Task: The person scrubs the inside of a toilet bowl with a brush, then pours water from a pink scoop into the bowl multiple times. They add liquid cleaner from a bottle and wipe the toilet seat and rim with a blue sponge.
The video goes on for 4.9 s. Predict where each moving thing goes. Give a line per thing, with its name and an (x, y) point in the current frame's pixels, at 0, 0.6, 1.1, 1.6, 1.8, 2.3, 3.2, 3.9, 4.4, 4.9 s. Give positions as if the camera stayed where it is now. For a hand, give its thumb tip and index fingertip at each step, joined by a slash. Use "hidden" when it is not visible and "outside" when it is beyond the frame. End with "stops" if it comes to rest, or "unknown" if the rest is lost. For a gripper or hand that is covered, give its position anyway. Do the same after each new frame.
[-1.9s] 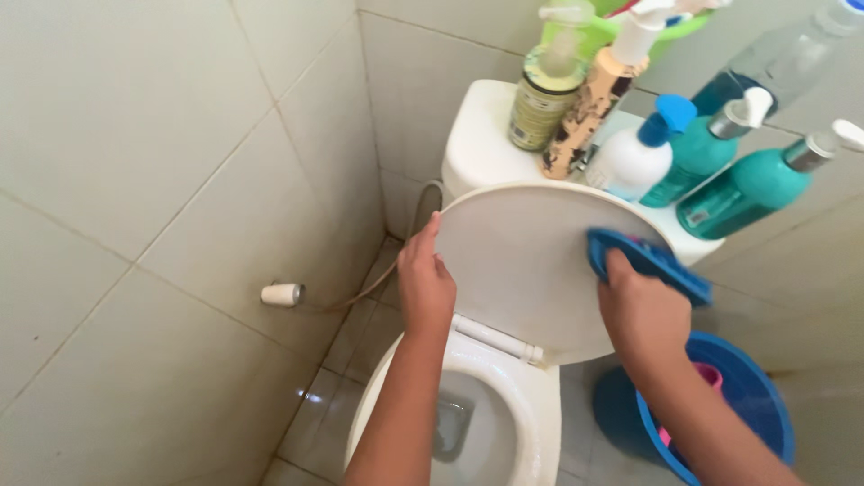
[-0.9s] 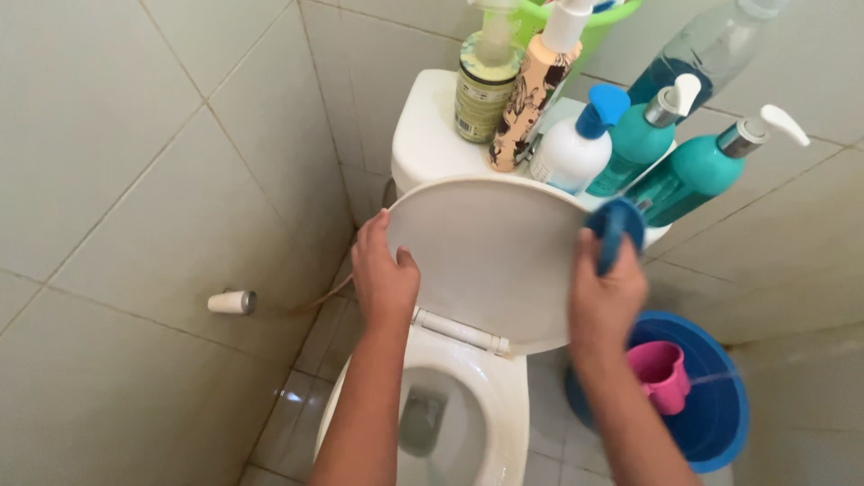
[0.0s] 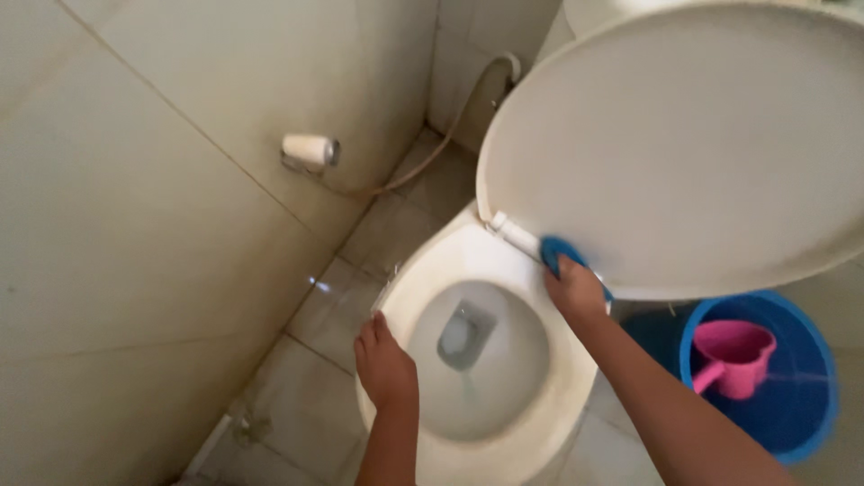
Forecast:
blue scrubbing sponge: (570, 263) (584, 368) (547, 412) (575, 325) (529, 393) (471, 444) (432, 243) (469, 225) (550, 289) (560, 379)
left hand: (388, 352)/(376, 320) (390, 358)/(368, 322) (392, 364)/(373, 325) (431, 389)/(408, 357) (442, 401)/(412, 371) (429, 414)/(400, 387) (410, 304)/(392, 285) (419, 299)/(393, 279) (444, 287)/(420, 268) (593, 238)/(587, 227)
right hand: (544, 276)/(556, 279) (560, 381)/(572, 376) (529, 431)/(533, 418) (562, 341)/(584, 312) (524, 415)/(542, 366) (457, 454)/(472, 443) (438, 255)/(443, 227) (473, 246)/(480, 221) (546, 322)/(557, 290) (549, 398)/(550, 360)

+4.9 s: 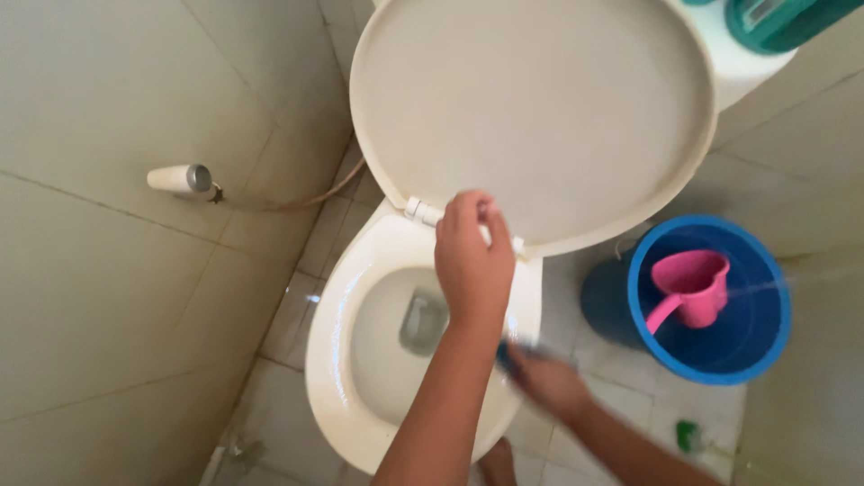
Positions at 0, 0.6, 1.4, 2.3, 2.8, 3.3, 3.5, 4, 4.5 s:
blue scrubbing sponge: (520, 355) (509, 383) (430, 405) (331, 299) (392, 233) (384, 252) (390, 241) (405, 213) (355, 248)
left hand: (495, 211)/(488, 202) (396, 344)/(386, 337) (397, 462)/(383, 437) (347, 332)/(321, 313) (424, 253)/(417, 235) (448, 257)/(407, 220) (457, 220)/(397, 199) (460, 224)/(404, 203) (408, 243)/(352, 231)
right hand: (511, 376)/(507, 339) (516, 406)/(513, 374) (426, 415)/(442, 396) (349, 309)/(350, 294) (412, 231)/(398, 227) (426, 234)/(403, 222) (437, 233)/(416, 222) (434, 225)/(421, 215) (381, 242)/(376, 234)

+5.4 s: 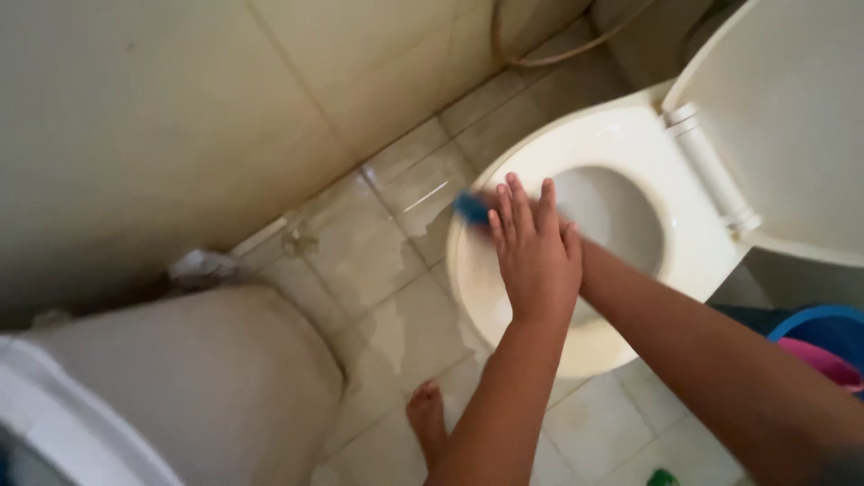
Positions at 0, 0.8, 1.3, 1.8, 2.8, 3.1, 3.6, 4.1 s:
blue scrubbing sponge: (474, 209) (518, 286) (552, 345) (583, 329) (542, 110) (625, 125) (669, 221) (619, 291)
left hand: (572, 227)/(549, 186) (558, 351)/(545, 312) (612, 405)/(605, 362) (677, 359)/(675, 326) (605, 141)/(583, 112) (569, 139)/(556, 115) (559, 179)/(554, 156) (541, 236)/(544, 211)
right hand: (504, 205)/(484, 197) (511, 340)/(515, 316) (550, 370)/(559, 342) (597, 356)/(612, 321) (541, 145)/(545, 130) (598, 139)/(620, 113) (661, 236)/(680, 200) (610, 314)/(618, 285)

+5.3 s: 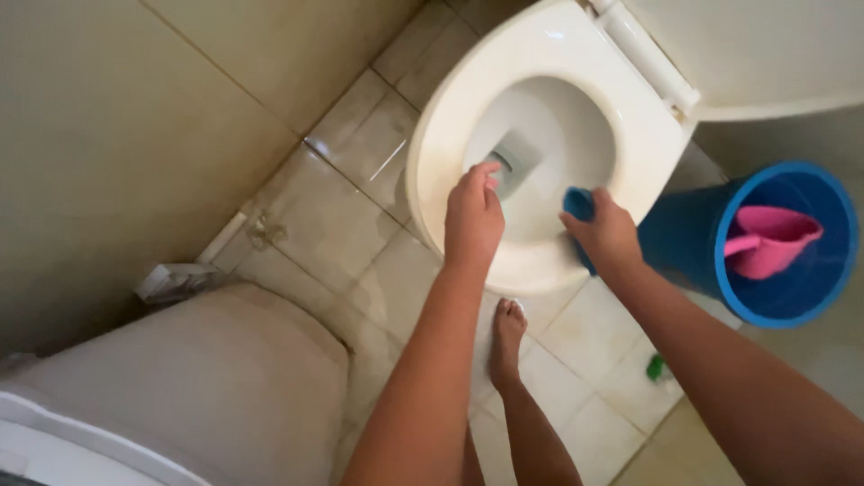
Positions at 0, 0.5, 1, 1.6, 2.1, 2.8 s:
blue scrubbing sponge: (581, 216) (416, 123) (448, 118) (580, 84) (573, 156) (564, 248)
left hand: (485, 186)/(493, 164) (470, 142)/(463, 116) (455, 129)/(454, 100) (518, 122)/(522, 97) (672, 133)/(678, 118) (568, 230)/(566, 223)
right hand: (550, 221)/(574, 211) (434, 158)/(432, 127) (458, 134)/(448, 100) (571, 101)/(590, 64) (573, 205)/(573, 191) (552, 263)/(545, 227)

